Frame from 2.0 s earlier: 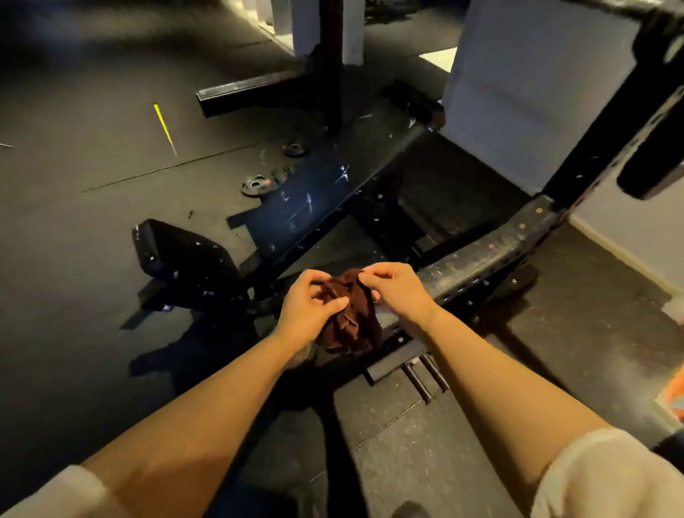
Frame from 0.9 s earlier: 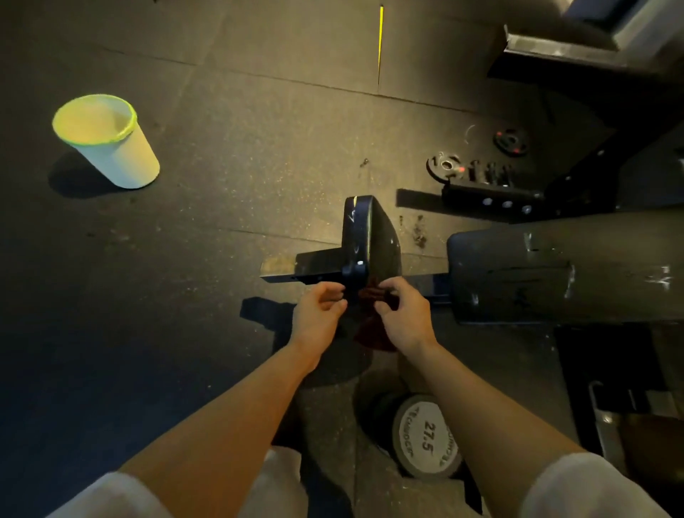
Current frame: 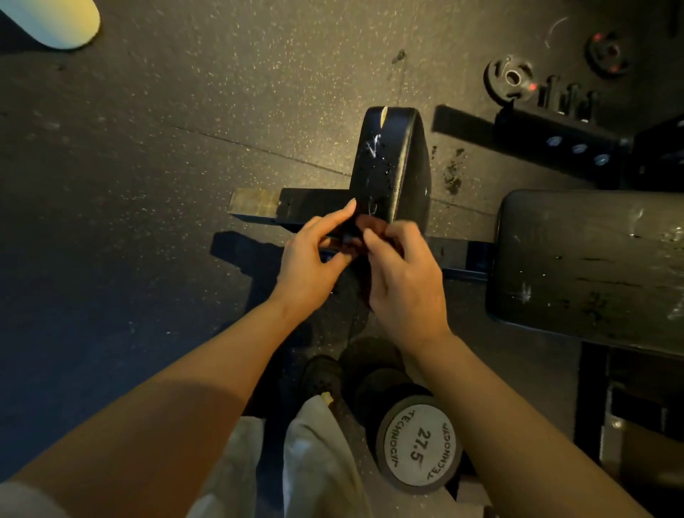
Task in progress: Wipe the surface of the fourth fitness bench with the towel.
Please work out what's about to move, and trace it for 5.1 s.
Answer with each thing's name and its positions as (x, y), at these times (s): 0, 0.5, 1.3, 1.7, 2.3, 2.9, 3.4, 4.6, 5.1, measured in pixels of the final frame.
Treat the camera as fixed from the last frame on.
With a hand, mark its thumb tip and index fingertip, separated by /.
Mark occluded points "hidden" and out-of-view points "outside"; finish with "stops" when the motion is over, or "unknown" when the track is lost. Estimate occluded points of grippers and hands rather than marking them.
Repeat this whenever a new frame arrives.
reddish-brown towel: (369, 233) (368, 229) (373, 192) (370, 165) (358, 128) (379, 99) (366, 243) (355, 279) (368, 284)
left hand: (348, 254)/(349, 200) (354, 253)/(349, 203) (356, 231)/(343, 189) (358, 223)/(345, 180) (359, 223)/(344, 180) (360, 224)/(345, 190) (328, 250)/(327, 218) (315, 288)/(349, 240) (307, 283)/(359, 249)
right hand: (374, 260)/(371, 234) (371, 203)/(373, 188) (389, 207)/(373, 169) (395, 182)/(374, 149) (381, 131)/(359, 103) (397, 122)/(390, 98) (383, 219)/(363, 192) (366, 280)/(373, 267) (373, 296)/(379, 291)

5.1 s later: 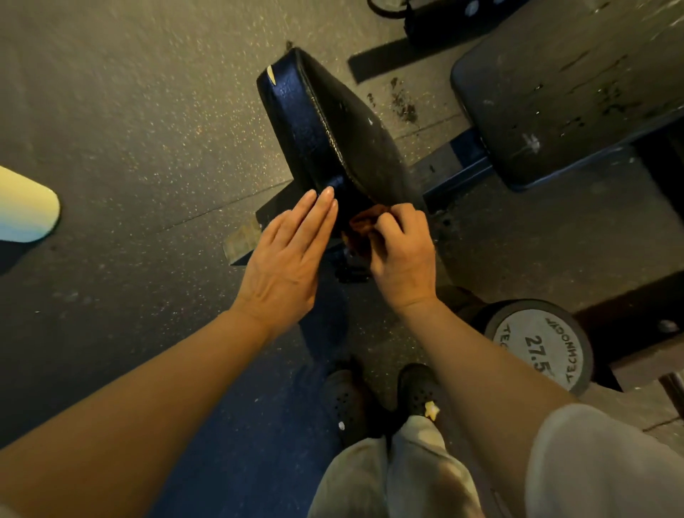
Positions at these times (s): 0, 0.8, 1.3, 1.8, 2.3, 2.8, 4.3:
reddish-brown towel: (364, 230) (355, 219) (395, 244) (382, 252) (418, 252) (408, 231) (424, 258)
left hand: (309, 265)/(326, 199) (287, 236)/(334, 208) (313, 248)/(354, 224) (319, 265)/(365, 232) (334, 268)/(378, 238) (338, 273)/(374, 239) (346, 282)/(380, 249)
right hand: (376, 237)/(378, 229) (362, 233)/(363, 220) (391, 253)/(390, 243) (387, 260)/(390, 250) (405, 266)/(416, 253) (394, 248)/(408, 230) (413, 255)/(441, 249)

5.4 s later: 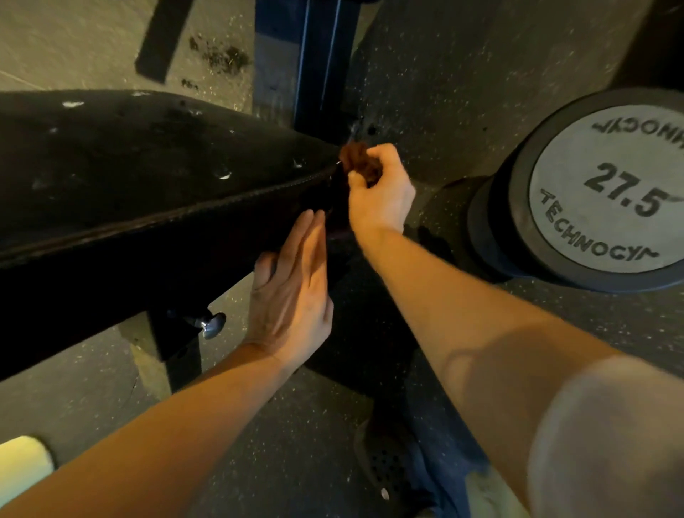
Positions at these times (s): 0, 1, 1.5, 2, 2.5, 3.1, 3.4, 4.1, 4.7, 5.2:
reddish-brown towel: (360, 162) (354, 155) (352, 155) (355, 160) (369, 189) (346, 212) (352, 224) (299, 234) (167, 269) outside
left hand: (319, 298)/(309, 224) (325, 290)/(313, 218) (323, 295)/(314, 223) (318, 298)/(307, 227) (313, 299)/(313, 233) (311, 307)/(306, 242) (315, 310)/(311, 241) (282, 344)/(260, 268) (179, 427)/(66, 324) outside
right hand: (358, 175)/(360, 158) (350, 179)/(342, 156) (349, 177)/(337, 153) (363, 174)/(360, 153) (356, 198)/(357, 180) (354, 198)/(345, 191) (343, 238)/(357, 194) (285, 260)/(280, 228) (156, 305)/(118, 250) outside

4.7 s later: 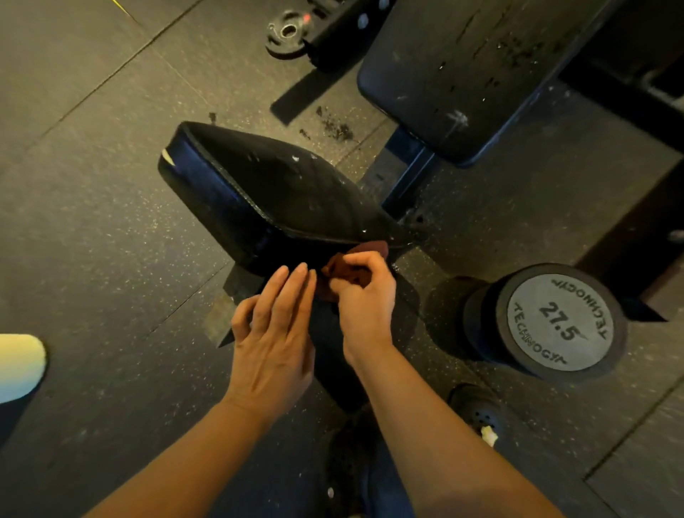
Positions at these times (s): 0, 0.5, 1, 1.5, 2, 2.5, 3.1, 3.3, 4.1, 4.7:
reddish-brown towel: (348, 268) (317, 205) (287, 175) (282, 166) (234, 139) (226, 132) (218, 129) (212, 123) (238, 125) (275, 143)
left hand: (299, 345)/(300, 273) (275, 297)/(241, 238) (270, 248)/(239, 210) (274, 246)/(242, 212) (217, 192)/(171, 186) (243, 198)/(191, 153) (248, 196)/(206, 166) (249, 186)/(206, 166) (257, 176)/(193, 146) (298, 223)/(246, 203)
right hand: (331, 281)/(338, 254) (298, 242)/(304, 183) (286, 205)/(266, 190) (285, 197)/(273, 173) (248, 180)/(220, 143) (249, 161)/(219, 136) (250, 166)/(204, 132) (245, 151)/(208, 124) (256, 150)/(233, 134) (286, 167)/(259, 145)

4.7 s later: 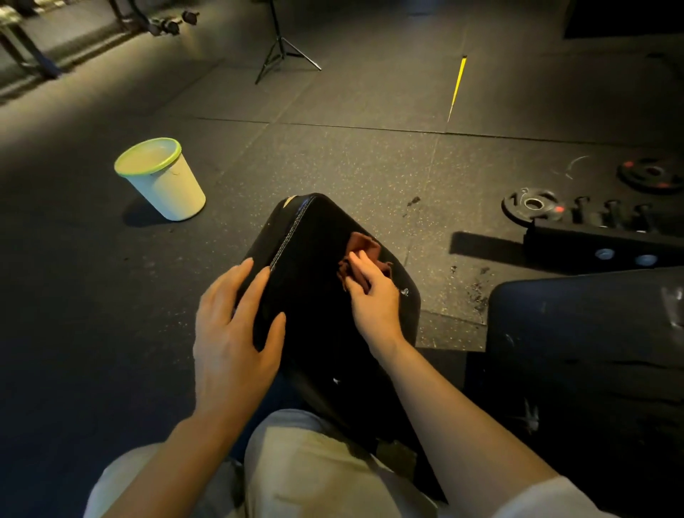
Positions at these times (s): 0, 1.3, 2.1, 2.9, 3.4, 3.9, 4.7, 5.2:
reddish-brown towel: (361, 258) (358, 338) (338, 370) (341, 384) (364, 386) (376, 397) (374, 399) (386, 373)
left hand: (279, 318)/(262, 270) (297, 417)/(273, 355) (303, 431)/(291, 374) (306, 433)/(309, 386) (315, 448)/(329, 403) (321, 449)/(333, 411) (323, 448)/(334, 409) (336, 442)/(352, 403)
right hand: (347, 279)/(352, 249) (344, 355)/(356, 325) (326, 393)/(322, 382) (337, 399)/(333, 386) (356, 410)/(354, 399) (373, 419)/(368, 408) (365, 419)/(365, 413) (380, 386)/(377, 372)

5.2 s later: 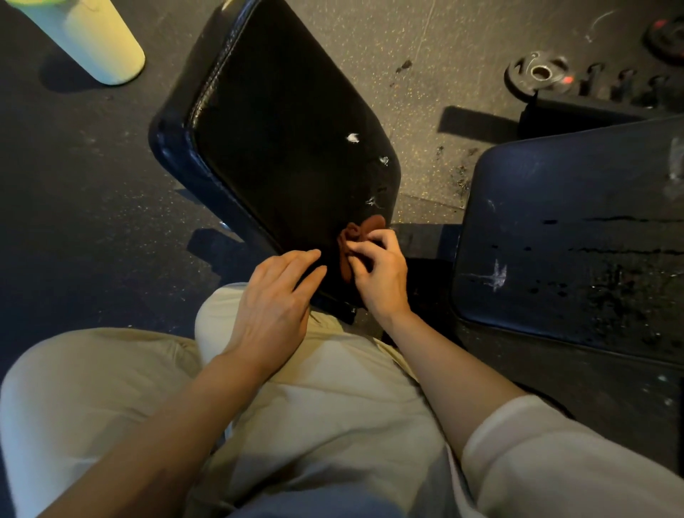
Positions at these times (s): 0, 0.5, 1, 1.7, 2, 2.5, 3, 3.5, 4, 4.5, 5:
reddish-brown towel: (357, 241) (371, 228) (362, 242) (352, 209) (362, 209) (356, 182) (353, 175) (362, 160) (381, 151) (350, 127) (345, 125)
left hand: (303, 302)/(320, 267) (304, 293)/(324, 258) (311, 292)/(330, 251) (313, 284)/(325, 247) (313, 288)/(326, 252) (315, 284)/(327, 248) (281, 212)/(307, 192) (302, 151)/(323, 140) (303, 153)/(327, 141) (301, 158)/(326, 147) (300, 154)/(321, 142)
right hand: (350, 254)/(348, 241) (366, 245)/(367, 226) (371, 233)/(373, 217) (352, 223)/(349, 201) (366, 216)/(367, 199) (359, 199)/(357, 179) (352, 199)/(350, 170) (361, 185)/(358, 155) (380, 177)/(375, 153) (349, 159)/(340, 128) (343, 157)/(333, 122)

